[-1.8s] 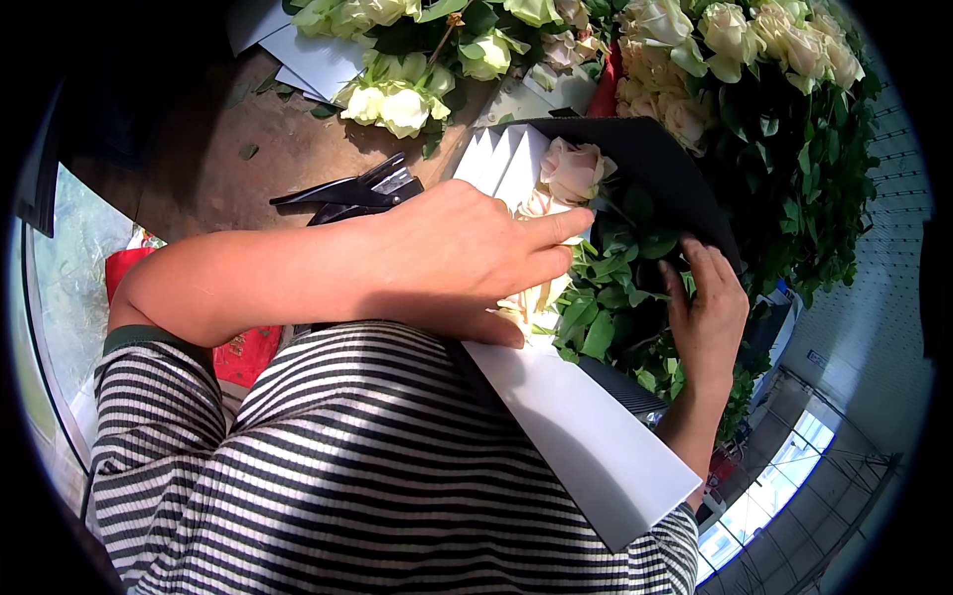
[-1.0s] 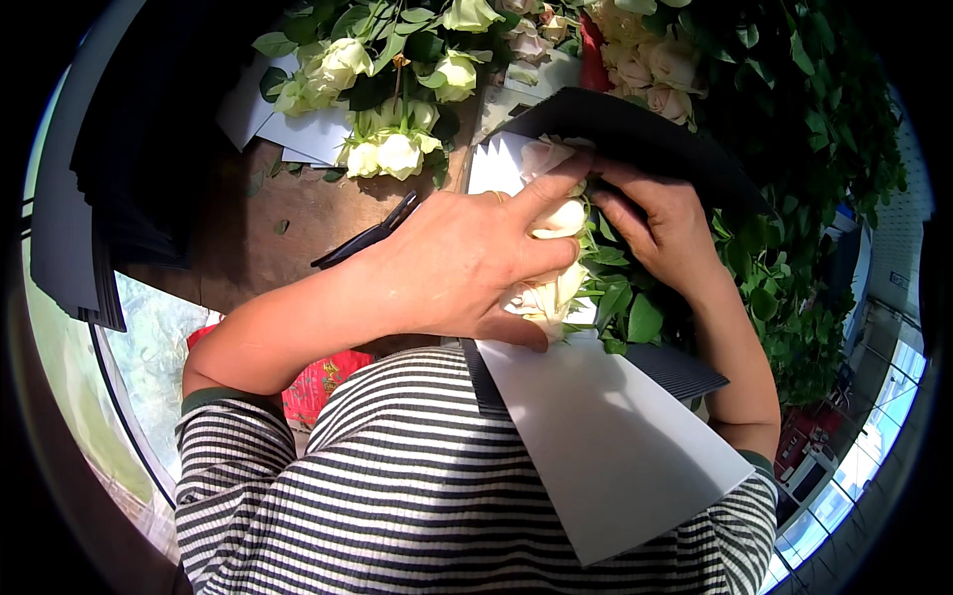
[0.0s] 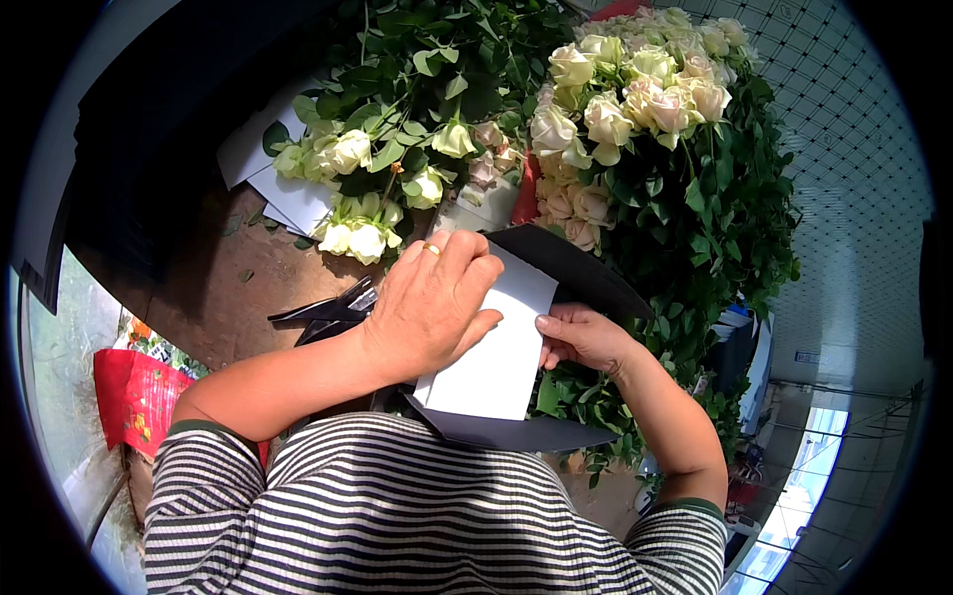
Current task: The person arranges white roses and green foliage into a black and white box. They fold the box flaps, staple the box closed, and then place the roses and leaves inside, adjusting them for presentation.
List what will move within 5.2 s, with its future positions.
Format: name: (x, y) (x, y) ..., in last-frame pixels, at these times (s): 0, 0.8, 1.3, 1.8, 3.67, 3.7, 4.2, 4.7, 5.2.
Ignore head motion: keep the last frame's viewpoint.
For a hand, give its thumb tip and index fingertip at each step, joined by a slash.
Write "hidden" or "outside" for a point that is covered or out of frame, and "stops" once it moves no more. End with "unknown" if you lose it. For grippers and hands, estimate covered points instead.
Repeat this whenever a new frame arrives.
black corrugated cardboard wrap: (566, 268) (522, 299) (506, 315) (507, 332) (486, 340) (482, 340) (487, 337) stops
white folded cardboard divider: (499, 342) (442, 301) (458, 374) (467, 381) (422, 321) (418, 323) (423, 293) (431, 286) (430, 285)
black stapler: (331, 312) (331, 312) (331, 312) (331, 312) (342, 317) (340, 319) (365, 329) (409, 312) (394, 312)
left hand: (499, 311)/(496, 273) (506, 402)/(500, 349) (458, 289)/(435, 317) (473, 324)/(466, 328) (318, 366)/(315, 295) (313, 367)/(312, 297) (318, 363)/(365, 306) (363, 337)/(371, 289) (343, 341)/(384, 285)
right hand: (539, 316)/(526, 333) (540, 332)/(533, 317) (521, 338)/(515, 324) (512, 359)/(513, 334) (493, 322)/(532, 264) stops

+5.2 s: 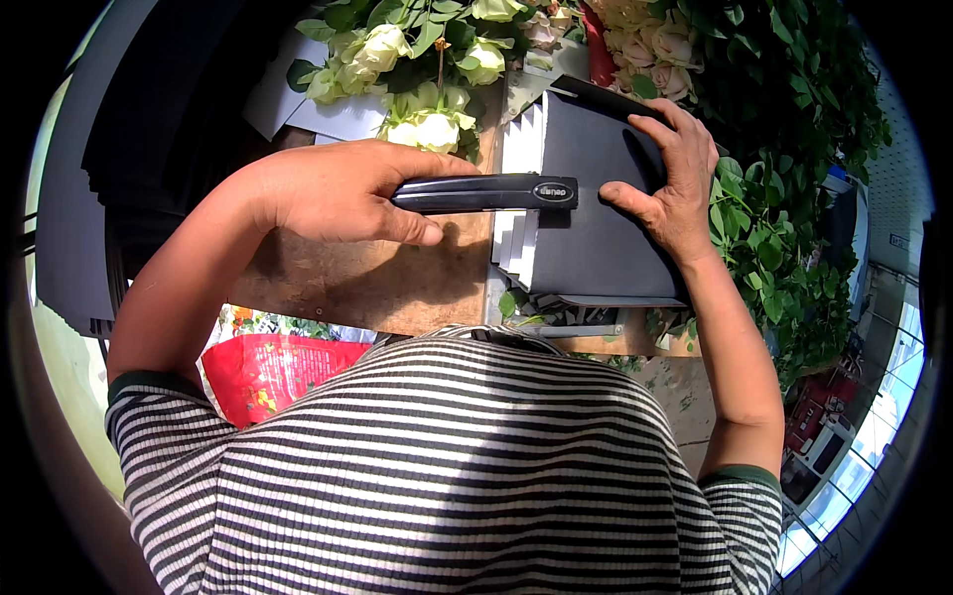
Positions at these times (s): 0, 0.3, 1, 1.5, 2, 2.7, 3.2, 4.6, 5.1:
black corrugated cardboard wrap: (603, 208) (600, 199) (603, 199) (606, 194) (602, 194) (676, 192) (635, 202) (646, 206) (641, 213)
white folded cardboard divider: (518, 156) (530, 197) (531, 198) (540, 188) (528, 183) hidden hidden hidden (500, 173)
black stapler: (484, 193) (442, 112) (471, 101) (416, 294) (442, 283) (728, 183) (763, 262) (809, 269) (470, 223)
left hand: (432, 242)/(466, 170) (392, 87)/(463, 56) (435, 97)/(440, 64) (408, 268)/(452, 239) (407, 263)/(431, 228) (661, 259)/(650, 149) (642, 270)/(661, 198) (687, 301)/(711, 177) (440, 248)/(431, 174)
right hand: (599, 188)/(635, 119) (601, 192)/(640, 121) (603, 187)/(642, 119) (610, 178)/(644, 114) (603, 179)/(637, 119) (614, 227)/(638, 142) (734, 288)/(732, 237) (772, 298)/(780, 235) (647, 306)/(658, 301)

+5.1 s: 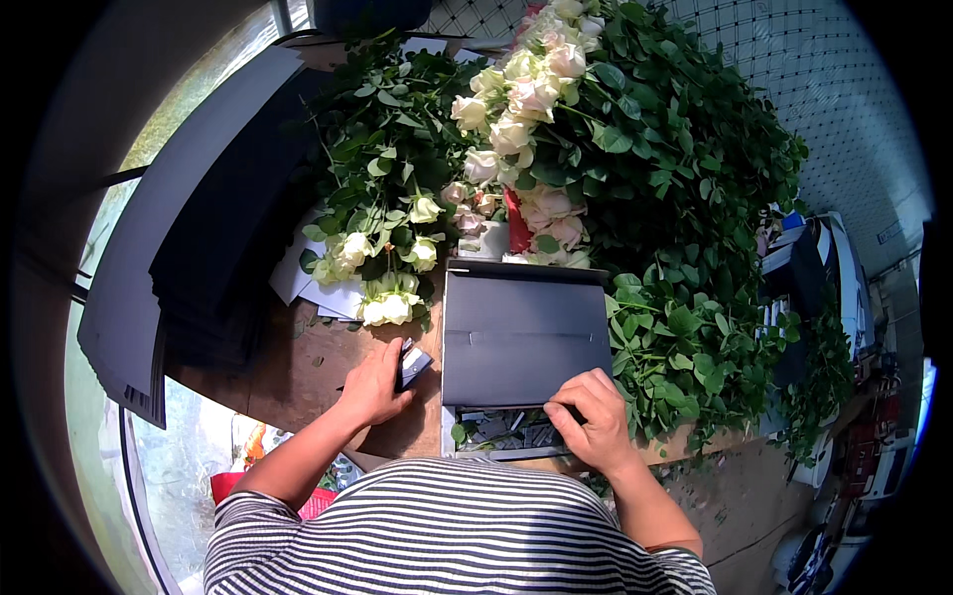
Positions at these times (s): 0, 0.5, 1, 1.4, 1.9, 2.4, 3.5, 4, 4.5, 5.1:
black corrugated cardboard wrap: (526, 339) (511, 334) (532, 310) (582, 291) (568, 349) outside hidden outside outside (576, 584)
white folded cardboard divider: (448, 335) hidden hidden hidden hidden hidden hidden outside (576, 585) hidden
bunch of pale roses with leaves: (670, 350) (702, 360) (718, 364) (780, 384) (822, 487) (747, 454) outside outside outside (535, 592)
black stapler: (408, 364) (391, 376) stops
left hand: (408, 393)/(397, 338) (433, 374)/(436, 359) (470, 365)/(472, 331) (484, 375)/(495, 297) (469, 478)/(530, 314) (667, 477)/(703, 449) (653, 213)/(677, 206) (714, 381)/(745, 354) (504, 517)/(499, 501) (505, 546)/(506, 531)
right hand: (549, 408)/(558, 402) (548, 411)/(561, 412) (644, 367)/(606, 342) (708, 400)/(671, 374) (715, 496)/(693, 435) (751, 582)/(759, 535) unknown

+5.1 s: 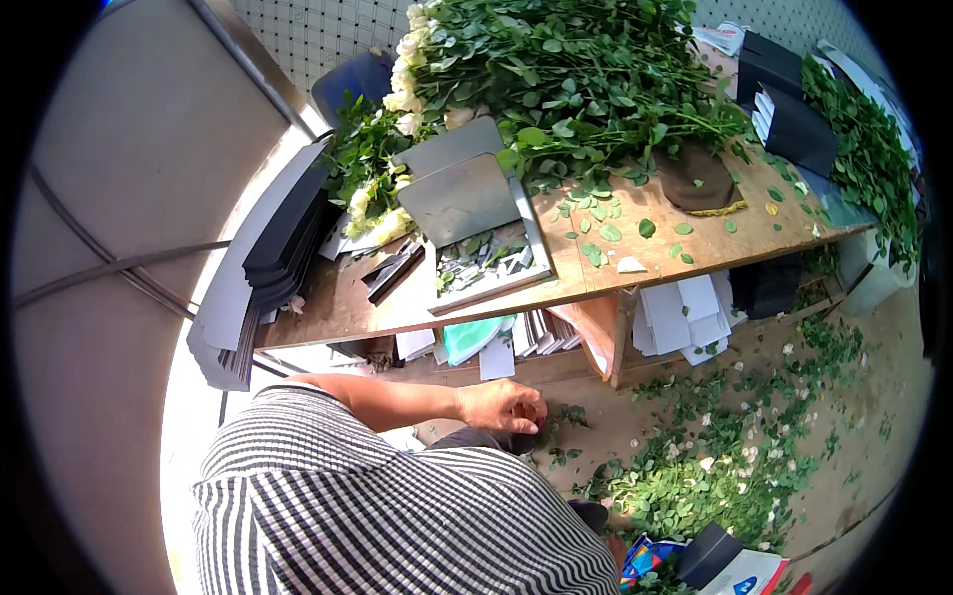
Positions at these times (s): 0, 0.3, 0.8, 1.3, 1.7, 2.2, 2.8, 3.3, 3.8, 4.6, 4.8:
black corrugated cardboard wrap: hidden hidden (304, 220) (310, 200) (318, 174) (412, 102) (488, 165) (456, 171) (473, 168) stops
white folded cardboard divider: hidden hidden hidden hidden hidden hidden (237, 238) (256, 246) (219, 183) (442, 82) (464, 114)
left hand: (532, 428)/(539, 414) (376, 246)/(366, 233) (292, 252)/(285, 252) unknown
right hand: (619, 521)/(611, 521) (640, 460)/(637, 463) (635, 332)/(641, 324) (396, 155)/(393, 118) (351, 110)/(343, 110) (559, 73)/(556, 67) (595, 184)/(585, 176) (574, 156)/(563, 145) (406, 17)/(402, 5) (446, 109)/(455, 121) (481, 165)/(507, 189)

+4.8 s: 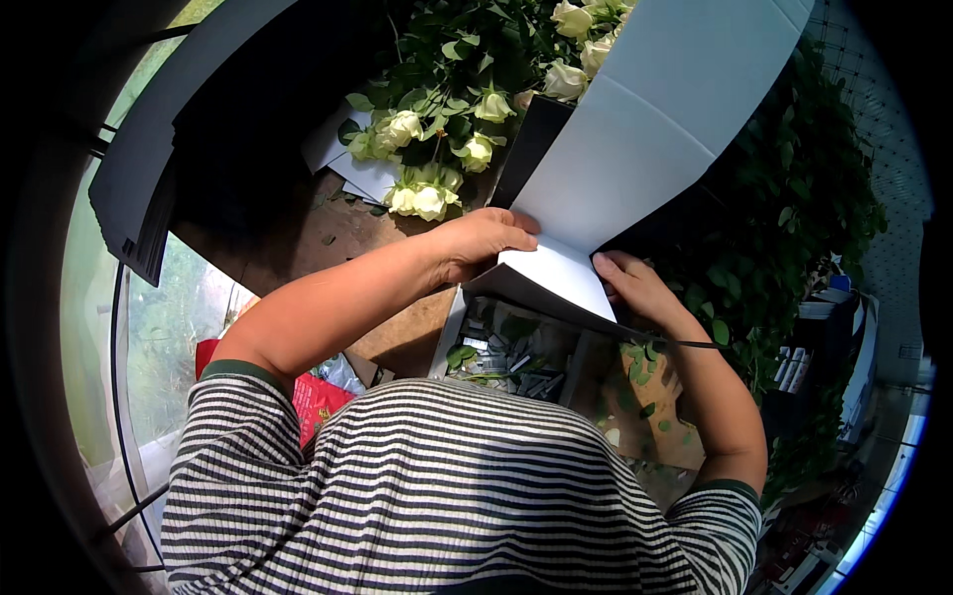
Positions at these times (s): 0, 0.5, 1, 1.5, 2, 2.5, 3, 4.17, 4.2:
white folded cardboard divider: (633, 149) (587, 169) (584, 181) (547, 178) (548, 176) (542, 162) (527, 144) (518, 111) (521, 113)
bunch of pale roses with leaves: hidden hidden hidden hidden (750, 202) (888, 385) (860, 413) (766, 191) (769, 222)
left hand: (541, 238)/(542, 238) (503, 312)/(510, 296) (481, 325)/(472, 293) (493, 298)/(523, 284) (496, 300)/(523, 284) (493, 298)/(518, 285) (485, 287)/(515, 277) (478, 282)/(510, 269) (476, 284)/(510, 270)
right hand: (593, 253)/(584, 270) (549, 288)/(534, 302) (525, 299)/(528, 315) (655, 276)/(669, 261) (756, 275)/(758, 259) unknown

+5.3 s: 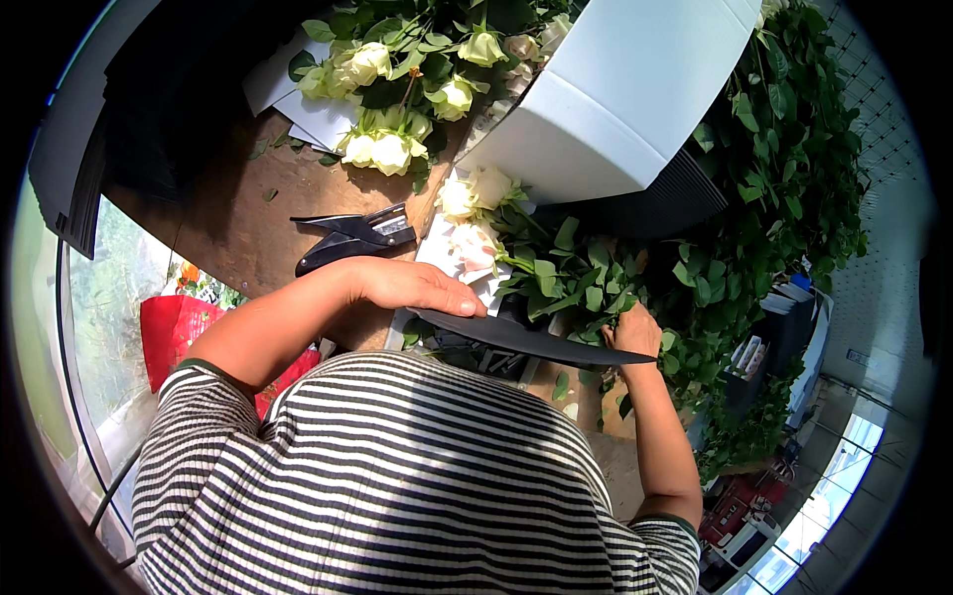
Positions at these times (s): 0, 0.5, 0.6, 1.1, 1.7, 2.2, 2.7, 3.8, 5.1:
black corrugated cardboard wrap: (543, 339) (517, 348) stops
bunch of pale roses with leaves: (543, 253) (533, 262) (520, 254) (504, 244) (505, 255) (505, 254) (508, 268) (506, 273) (553, 278)
left hand: (471, 309)/(482, 318) (457, 306)/(469, 315) (455, 306)/(467, 314) (439, 250)/(444, 253) (452, 298)/(455, 290) (453, 301)/(465, 261) (451, 302)/(461, 264) (453, 305)/(478, 244) (472, 306)/(489, 225)
right hand: (605, 333)/(623, 308) (615, 339)/(628, 305) (566, 308)/(566, 288) (497, 296)/(498, 285) (497, 276)/(493, 262) (497, 282)/(490, 265) (520, 253)/(503, 239) (511, 237)/(497, 215) (819, 270)/(827, 238)

